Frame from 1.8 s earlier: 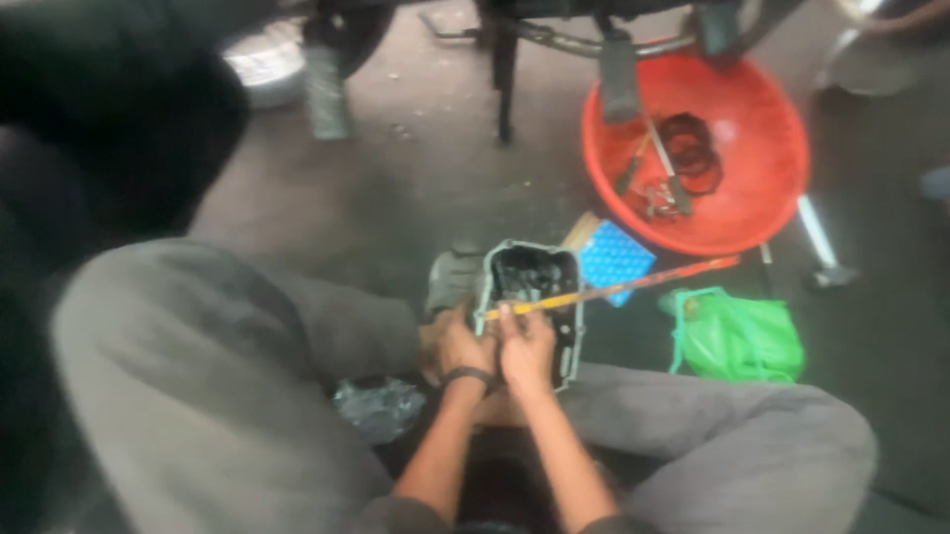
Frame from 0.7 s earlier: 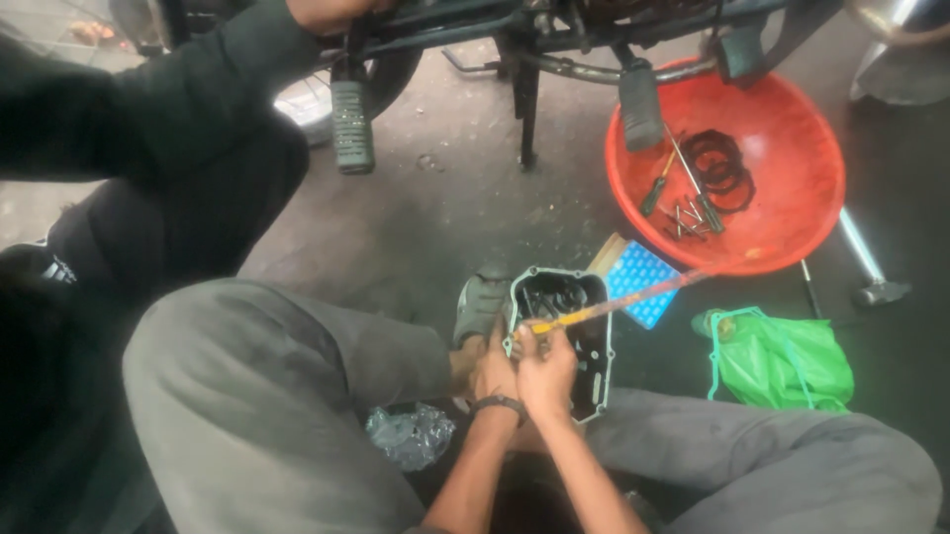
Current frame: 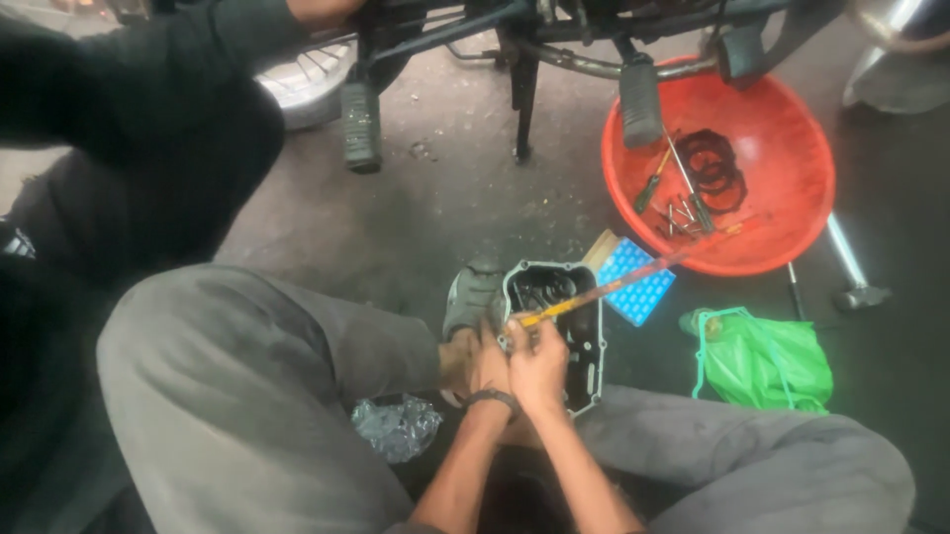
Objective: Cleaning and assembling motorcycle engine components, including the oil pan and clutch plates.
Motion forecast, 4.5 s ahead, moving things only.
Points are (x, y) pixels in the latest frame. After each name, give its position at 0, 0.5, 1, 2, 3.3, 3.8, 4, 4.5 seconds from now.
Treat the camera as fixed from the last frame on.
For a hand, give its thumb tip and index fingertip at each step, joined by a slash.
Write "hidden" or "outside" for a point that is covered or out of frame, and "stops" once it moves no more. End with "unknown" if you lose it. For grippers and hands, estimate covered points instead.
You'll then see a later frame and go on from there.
yellow and orange hacksaw blade: (638, 274) (623, 278) (660, 312) (602, 249) (578, 231) (573, 200) (575, 204) (570, 198)
left hand: (520, 332)/(480, 312) (502, 333)/(485, 330) (504, 341)/(484, 325) (504, 362)/(482, 318) (500, 360)/(480, 320) (499, 359)/(482, 325) (499, 359)/(481, 324) (500, 363)/(481, 332)
right hand: (511, 325)/(516, 319) (512, 320)/(520, 324) (518, 319)/(522, 315) (515, 289)/(512, 283) (504, 288)/(502, 283) (501, 290)/(506, 284) (503, 294)/(508, 290) (498, 283)/(505, 281)

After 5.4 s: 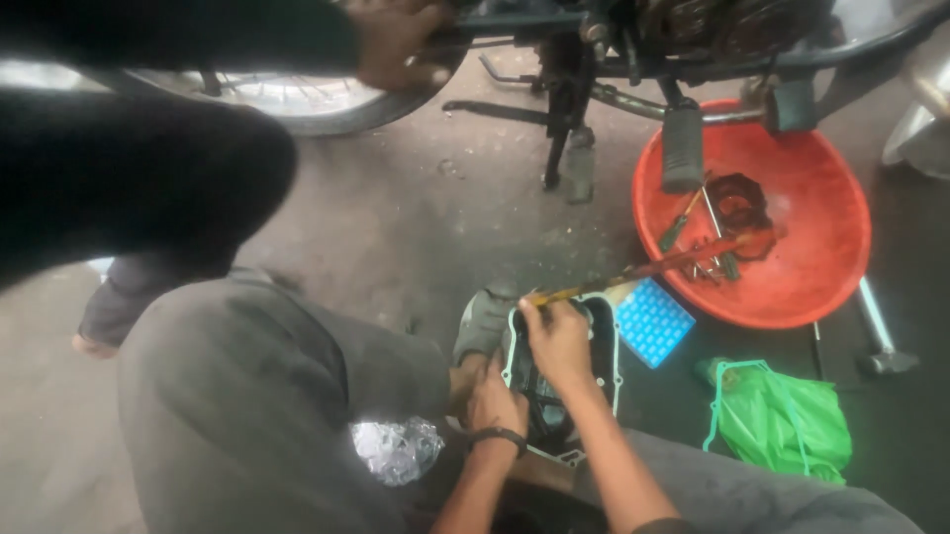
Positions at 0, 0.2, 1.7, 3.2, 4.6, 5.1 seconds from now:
yellow and orange hacksaw blade: (650, 268) (639, 250) (698, 302) (688, 291) outside outside
metal engine clutch cover: (561, 377) (560, 375) (560, 375) (559, 367) (563, 364) (559, 289)
left hand: (515, 394)/(496, 348) (511, 391)/(494, 348) (509, 392)/(495, 351) (513, 391)/(495, 351) (515, 380)/(498, 381) (520, 314)/(501, 302)
right hand: (529, 300)/(534, 297) (530, 293)/(540, 296) (563, 293)/(565, 294) (542, 290)/(552, 297) (760, 415)/(760, 412) unknown

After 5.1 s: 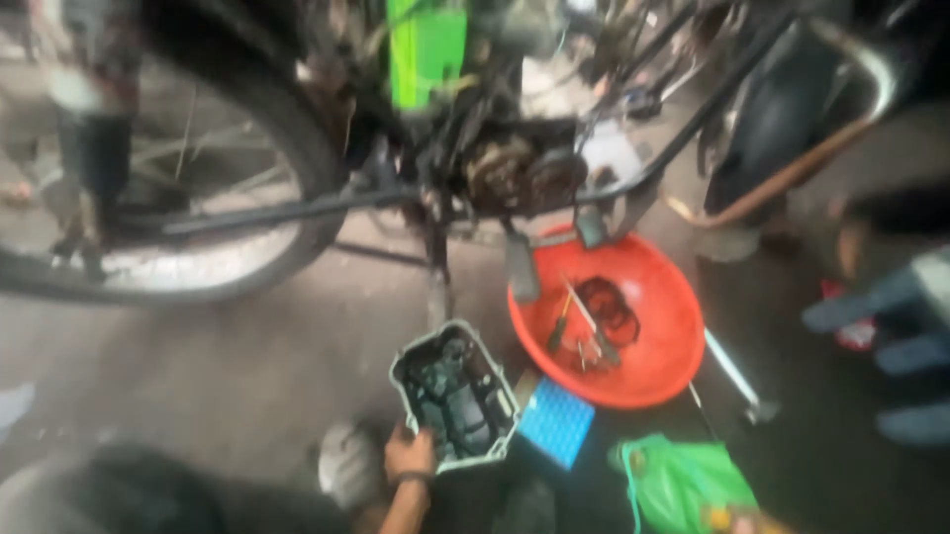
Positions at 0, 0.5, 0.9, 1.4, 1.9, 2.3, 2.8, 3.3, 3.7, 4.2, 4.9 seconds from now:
yellow and orange hacksaw blade: (744, 401) (728, 304) (715, 216) (617, 158) (602, 171) (603, 172) (579, 181) (580, 189) stops
metal engine clutch cover: (456, 398) (437, 417) (430, 411) stops
left hand: (428, 429)/(411, 423) (436, 403)/(404, 390) (446, 228)/(448, 216) (455, 207)/(444, 197) (462, 189)/(454, 190) (465, 186)/(457, 188) stops

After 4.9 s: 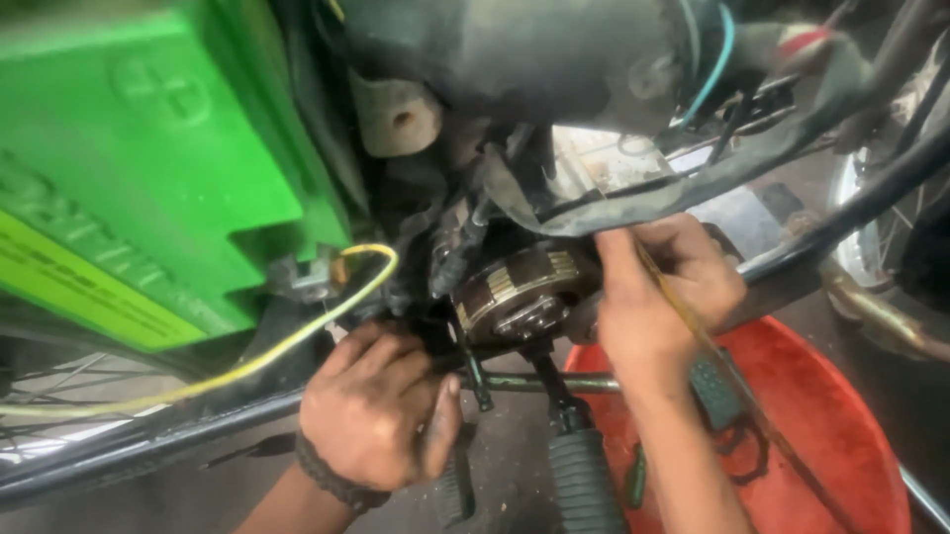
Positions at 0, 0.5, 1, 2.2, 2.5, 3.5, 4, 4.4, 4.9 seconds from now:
yellow and orange hacksaw blade: (727, 366) (734, 364) (741, 374) (635, 390) (629, 387) (643, 394) (648, 401) (613, 385) (618, 383)
right hand: (612, 217)/(625, 239) (612, 214)/(626, 237) (614, 212)/(625, 233) (558, 236)/(570, 251) (548, 234)/(559, 254) (547, 230)/(558, 253) (554, 234)/(560, 252) (536, 239)/(544, 256) (544, 237)/(552, 254)

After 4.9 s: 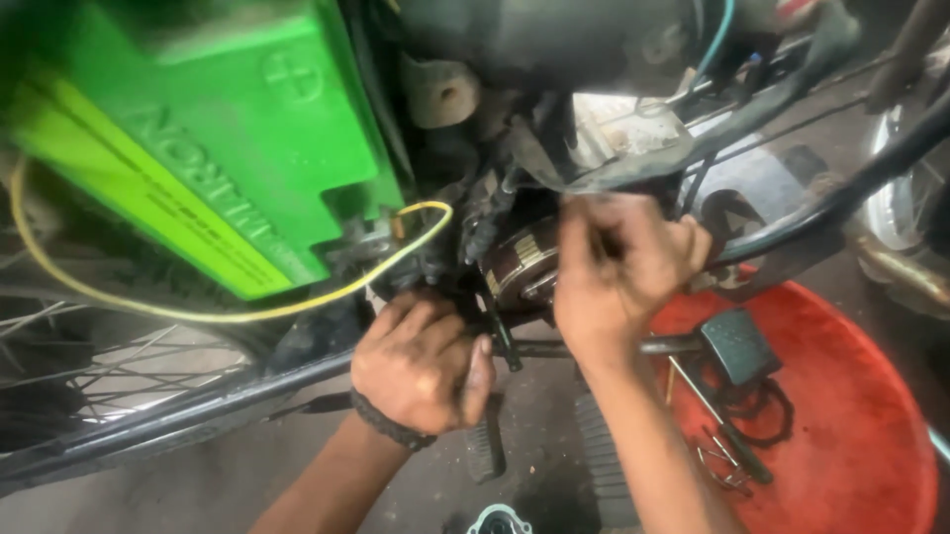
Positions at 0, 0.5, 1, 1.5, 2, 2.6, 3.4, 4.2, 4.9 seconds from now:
yellow and orange hacksaw blade: (641, 334) (636, 331) (649, 336) (664, 336) (706, 363) (653, 379) (645, 399) stops
left hand: (483, 344)/(473, 340) (480, 348)/(468, 346) (480, 347)/(472, 345) (478, 347)/(468, 346) (476, 343)/(466, 342) (476, 339)/(466, 339) (495, 337)/(445, 263) (510, 284)/(469, 219) (507, 284)/(490, 236)
right hand: (566, 200)/(574, 215) (562, 201)/(574, 220) (562, 200)/(572, 220) (545, 220)/(559, 217) (570, 258)/(600, 253) (518, 222)/(539, 222) (588, 285)/(618, 293) stops

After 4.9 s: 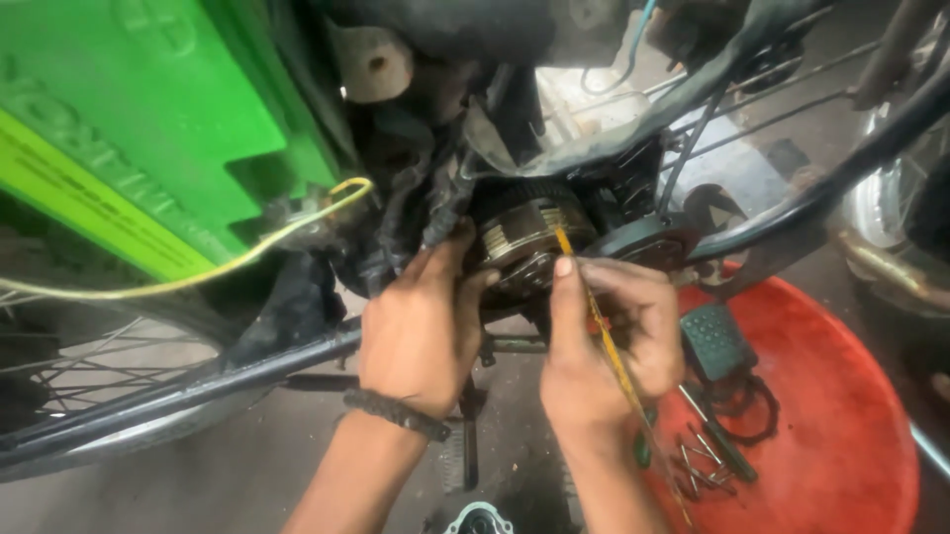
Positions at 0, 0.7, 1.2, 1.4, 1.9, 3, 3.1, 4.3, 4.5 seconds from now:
yellow and orange hacksaw blade: (625, 380) (627, 379) (624, 379) (640, 383) (644, 379) (648, 377) (652, 378) (693, 417) (666, 387)
left hand: (482, 273)/(464, 224) (475, 268)/(455, 220) (475, 273)/(453, 221) (482, 284)/(453, 245) (496, 300)/(486, 251) (498, 301)/(484, 250) (499, 303)/(486, 250) (491, 302)/(486, 248) (489, 307)/(479, 256)
right hand: (566, 268)/(593, 275) (562, 270)/(585, 273) (559, 272)/(584, 272) (561, 272)/(589, 268) (565, 274)/(589, 266) (574, 267)/(593, 263) (579, 269)/(599, 265) (613, 300)/(618, 284) (590, 278)/(617, 270)

